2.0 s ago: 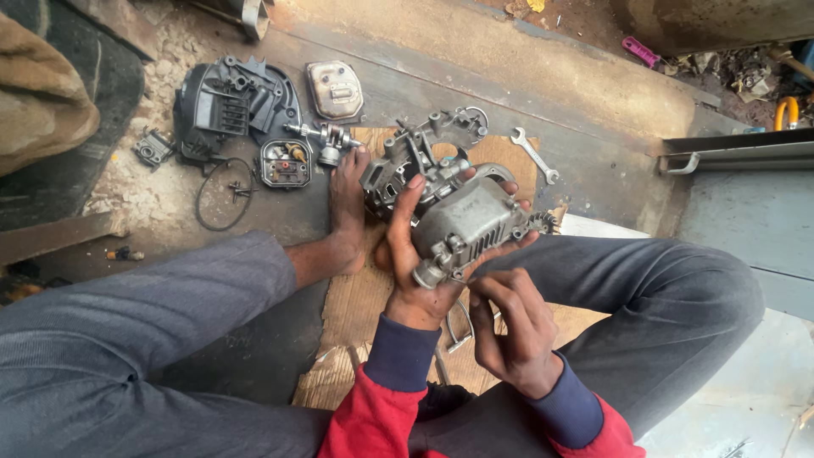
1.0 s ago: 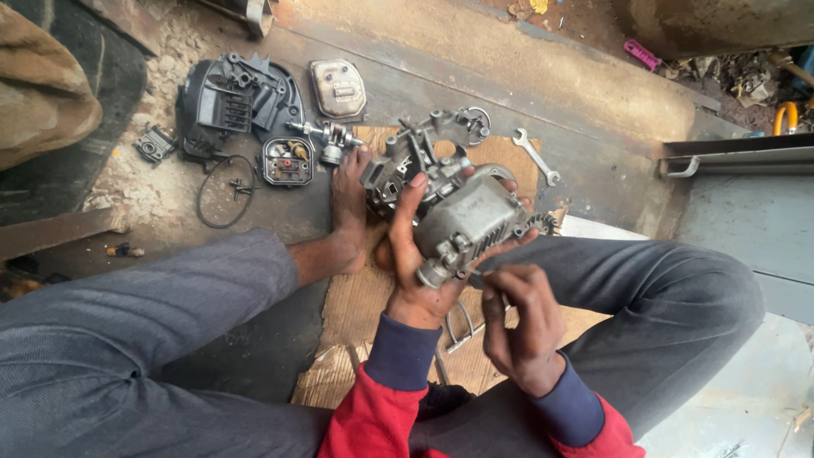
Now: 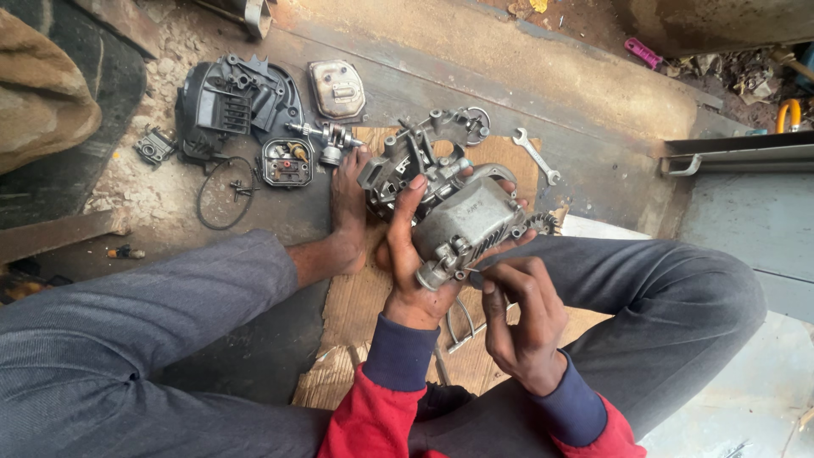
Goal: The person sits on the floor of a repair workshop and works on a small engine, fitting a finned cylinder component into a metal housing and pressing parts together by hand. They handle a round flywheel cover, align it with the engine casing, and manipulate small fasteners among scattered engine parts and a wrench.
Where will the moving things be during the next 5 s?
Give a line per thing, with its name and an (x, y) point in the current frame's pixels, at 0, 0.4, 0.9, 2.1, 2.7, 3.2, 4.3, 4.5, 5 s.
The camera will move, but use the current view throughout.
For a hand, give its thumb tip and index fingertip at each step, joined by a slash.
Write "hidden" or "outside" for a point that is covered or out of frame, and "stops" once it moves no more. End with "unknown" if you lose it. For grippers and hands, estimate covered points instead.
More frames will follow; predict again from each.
grey finned crankcase half: (463, 216) (456, 217) (452, 215) (458, 220) (448, 212) (422, 200) (430, 198) (434, 198) (444, 199)
thin metal scraper blade: (476, 271) (471, 279) (522, 251) (489, 259) (515, 270) hidden hidden hidden hidden
left hand: (413, 183)/(469, 167) (407, 182)/(470, 167) (399, 181)/(467, 170) (406, 184)/(484, 178) (391, 179)/(476, 173) (359, 188)/(429, 165) (358, 179)/(453, 157) (362, 169)/(460, 143) (394, 177)/(428, 146)
right hand: (492, 277)/(494, 269) (487, 288)/(492, 280) (540, 264)/(545, 256) (506, 275)/(508, 259) (536, 269)/(535, 265) (431, 313)/(413, 301) (427, 313)/(410, 296) (436, 310)/(418, 303) (418, 311)/(409, 297)

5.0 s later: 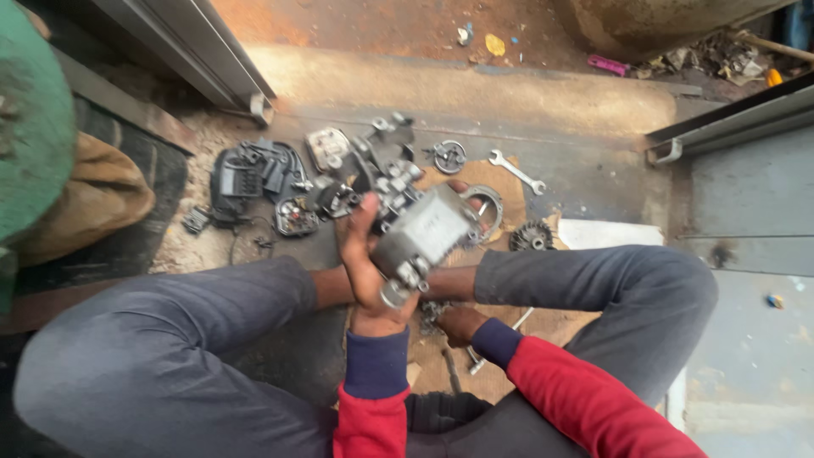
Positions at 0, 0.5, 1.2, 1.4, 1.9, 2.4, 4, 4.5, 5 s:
grey finned crankcase half: (412, 214) (423, 224) (624, 318) (698, 345) outside (674, 313) (562, 390) (570, 400) (557, 396)
left hand: (362, 200)/(394, 174) (433, 240)/(437, 179) (358, 253)/(356, 196) (325, 265)/(325, 212) (326, 259)/(324, 215) (267, 265)/(269, 233) unknown
right hand: (444, 342)/(435, 330) (473, 296)/(477, 197) (603, 378)/(561, 191) (634, 348)/(617, 211) (703, 270)/(809, 233) (598, 310)/(678, 323) (509, 381)/(571, 374) (511, 378)/(579, 377) (526, 387)/(568, 391)

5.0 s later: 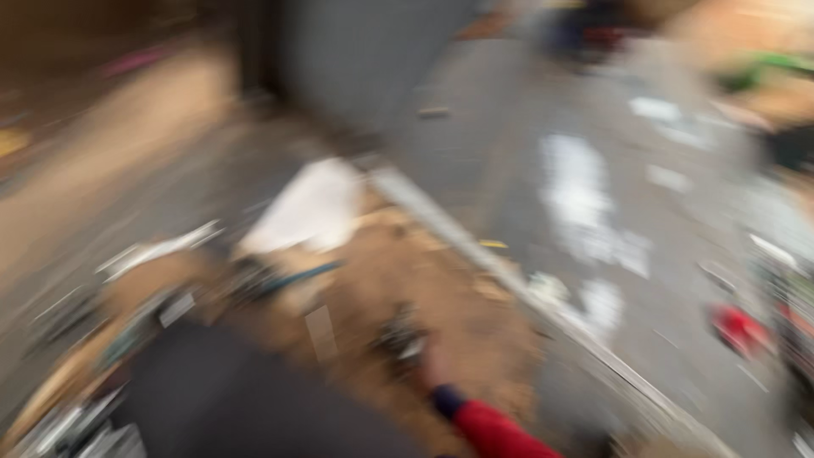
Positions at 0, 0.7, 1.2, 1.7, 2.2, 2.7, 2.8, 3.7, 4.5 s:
grey finned crankcase half: (399, 341) (364, 376) (364, 376) hidden hidden hidden hidden hidden hidden
round metal flywheel cover: (164, 333) (164, 333) (164, 333) (246, 295) (146, 266) (46, 401) (44, 405) outside outside
left hand: (188, 434)/(146, 379) outside outside outside outside outside outside outside outside
right hand: (386, 349)/(411, 309) (160, 360)/(154, 377) (137, 387)/(130, 403) (259, 332)/(243, 310) (159, 233)/(162, 248) (68, 307)/(72, 344) (76, 303)/(74, 328) (201, 318)/(201, 313) (257, 437)/(251, 423)

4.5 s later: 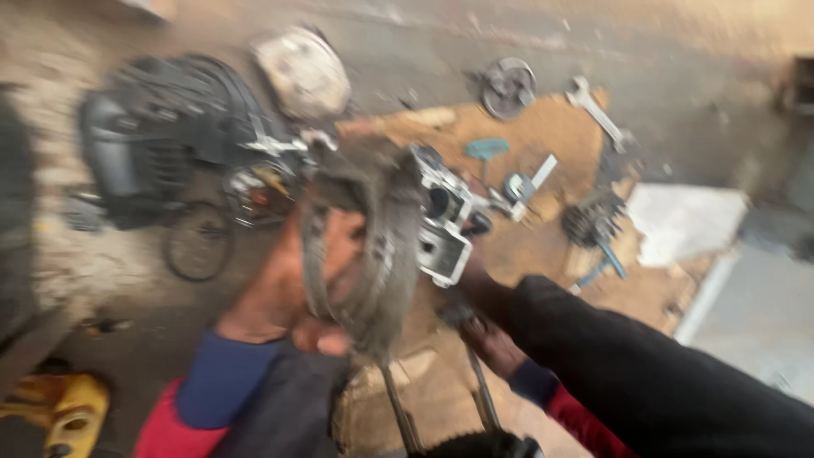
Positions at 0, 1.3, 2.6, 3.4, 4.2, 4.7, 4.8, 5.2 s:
round metal flywheel cover: (362, 248) (368, 153) (376, 156) (380, 153) (384, 161) (394, 163) (390, 162) (397, 167)
left hand: (335, 344)/(355, 135) (266, 186)/(393, 91) (320, 150)/(376, 89) (317, 129)/(409, 118) (314, 137)/(407, 124) (348, 141)/(376, 68) (353, 144)/(374, 68) (356, 148)/(385, 79)
right hand: (431, 291)/(429, 272) (445, 256)/(409, 220) (419, 251)/(396, 226) (423, 251)/(399, 232) (416, 256)/(391, 230) (425, 252)/(402, 230) (428, 253)/(403, 228) (433, 255)/(407, 230)

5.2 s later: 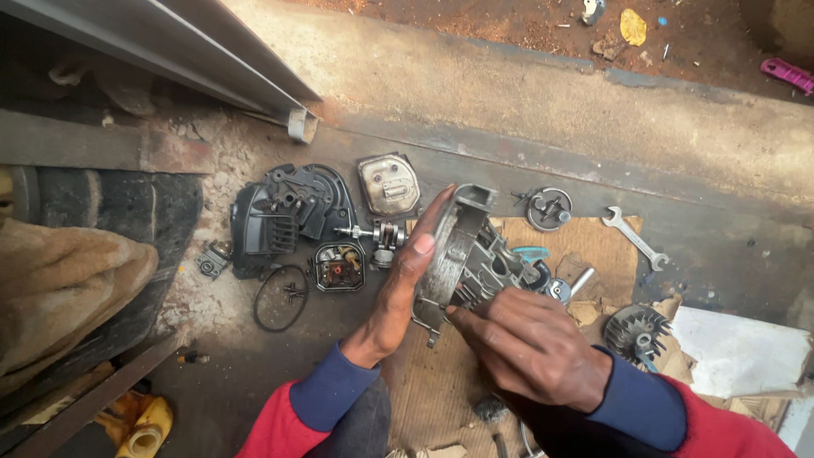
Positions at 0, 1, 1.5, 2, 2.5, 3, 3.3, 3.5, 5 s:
round metal flywheel cover: (450, 258) (454, 257) (453, 259) (455, 264) (450, 271) (440, 271) (441, 269) (438, 270) (418, 261)
thin metal scraper blade: (435, 304) (447, 300) (462, 296) (486, 259) (510, 249) (472, 284) (470, 270) (456, 300) (448, 288)
left hand: (422, 240)/(449, 193) (436, 250)/(451, 192) (435, 247)/(451, 193) (457, 296)/(464, 207) (426, 276)/(446, 201) (397, 257)/(442, 204) (400, 256)/(442, 201) (396, 254)/(441, 202) (356, 261)/(411, 201)
right hand: (473, 336)/(452, 309) (486, 320)/(473, 298) (486, 315)/(474, 293) (510, 283)/(510, 268) (531, 273)/(529, 266) (497, 312)/(483, 283) (490, 303)/(480, 285) (487, 313)/(474, 294) (460, 308)/(454, 294)

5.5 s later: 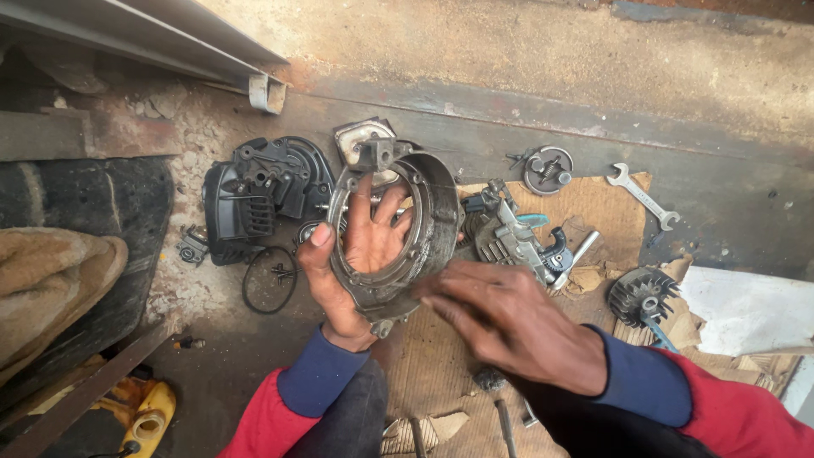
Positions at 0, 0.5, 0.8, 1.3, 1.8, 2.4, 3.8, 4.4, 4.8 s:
round metal flywheel cover: (393, 233) (391, 232) (396, 236) (387, 242) (396, 236) (414, 247) (450, 283) (440, 294) (444, 289)
thin metal scraper blade: (410, 293) (424, 280) (403, 298) (437, 272) (433, 263) (465, 220) (497, 240) (486, 240) (500, 249)
left hand: (317, 232)/(385, 161) (311, 230)/(379, 160) (316, 240)/(385, 164) (303, 250)/(371, 180) (314, 245)/(388, 172) (342, 240)/(413, 184) (423, 226)/(464, 224) (406, 223)/(469, 212) (415, 225)/(466, 212)
right hand: (437, 306)/(433, 293) (438, 303)/(437, 287) (430, 321)/(429, 305) (446, 295)/(451, 289) (462, 283)/(463, 270) (482, 260)/(482, 247) (511, 280)/(504, 263) (513, 284)/(503, 257) (523, 283)/(512, 260)

